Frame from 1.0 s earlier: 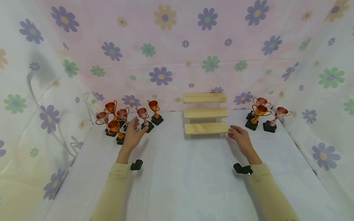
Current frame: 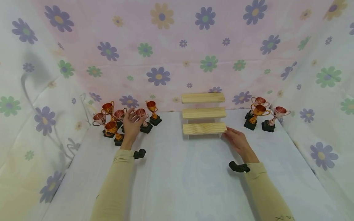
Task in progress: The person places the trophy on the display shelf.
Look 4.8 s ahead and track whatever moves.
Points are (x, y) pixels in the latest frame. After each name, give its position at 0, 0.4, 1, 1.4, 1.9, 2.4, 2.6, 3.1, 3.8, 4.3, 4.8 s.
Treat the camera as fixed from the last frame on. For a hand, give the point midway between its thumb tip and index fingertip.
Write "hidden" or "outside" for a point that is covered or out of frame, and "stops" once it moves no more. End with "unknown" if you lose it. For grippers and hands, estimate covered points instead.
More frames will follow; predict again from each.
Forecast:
rose-gold trophy with black base: (143, 120) (144, 121) (145, 125) (150, 130) (162, 128) (177, 112) (185, 105) (198, 89) (210, 87) (212, 87) (214, 86)
left hand: (136, 111) (139, 114) (142, 117) (146, 121) (159, 120) (175, 102) (183, 94) (197, 80) (210, 77) (212, 77) (214, 75)

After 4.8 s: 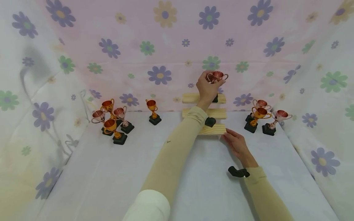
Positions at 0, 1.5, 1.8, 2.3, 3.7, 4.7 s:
rose-gold trophy with black base: (216, 87) (223, 85) stops
left hand: (216, 76) (222, 76) (222, 77) (221, 77) (149, 120) (144, 104)

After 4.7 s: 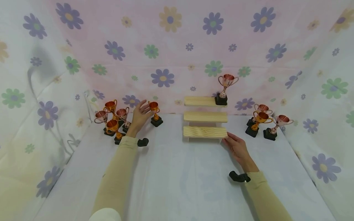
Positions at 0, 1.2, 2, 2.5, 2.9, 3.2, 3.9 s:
gold trophy with black base: (155, 114) (156, 117) (165, 114) (177, 110) (188, 105) (194, 97) (203, 89)
left hand: (147, 106) (152, 110) (161, 105) (174, 101) (186, 96) (193, 88) (203, 79)

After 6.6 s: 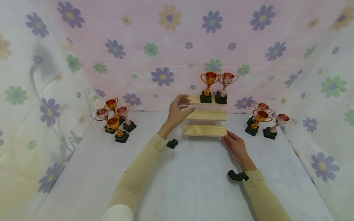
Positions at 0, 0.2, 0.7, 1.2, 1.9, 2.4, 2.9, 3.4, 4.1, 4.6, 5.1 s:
gold trophy with black base: (117, 130) (117, 130) (117, 130) (117, 130) (117, 130) (117, 130) (117, 130) (117, 132) (130, 132) (150, 129) (169, 117)
left hand: (188, 103) (180, 122) (141, 145) (106, 141) (111, 125) (112, 122) (111, 122) (110, 124) (124, 125) (144, 124) (164, 110)

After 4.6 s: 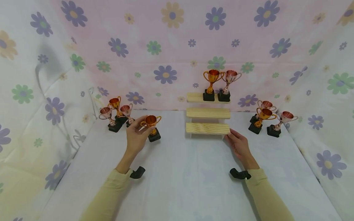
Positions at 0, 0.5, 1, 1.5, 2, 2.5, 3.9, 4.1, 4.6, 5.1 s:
gold trophy with black base: (153, 128) (172, 116) (189, 96) (193, 86) stops
left hand: (147, 122) (167, 108) (185, 86) (191, 76) (192, 75) (189, 76) (134, 131) (125, 127) (119, 116) (123, 111)

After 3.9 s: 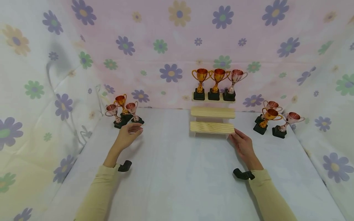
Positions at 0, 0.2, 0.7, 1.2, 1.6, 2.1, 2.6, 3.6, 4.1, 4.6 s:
rose-gold trophy with black base: (134, 114) (134, 114) (134, 114) (134, 115) (134, 115) (136, 116) (147, 119) (175, 118) (191, 116) (210, 111)
left hand: (138, 128) (131, 124) (124, 114) (129, 109) (128, 108) (130, 109) (142, 112) (170, 112) (186, 108) (207, 103)

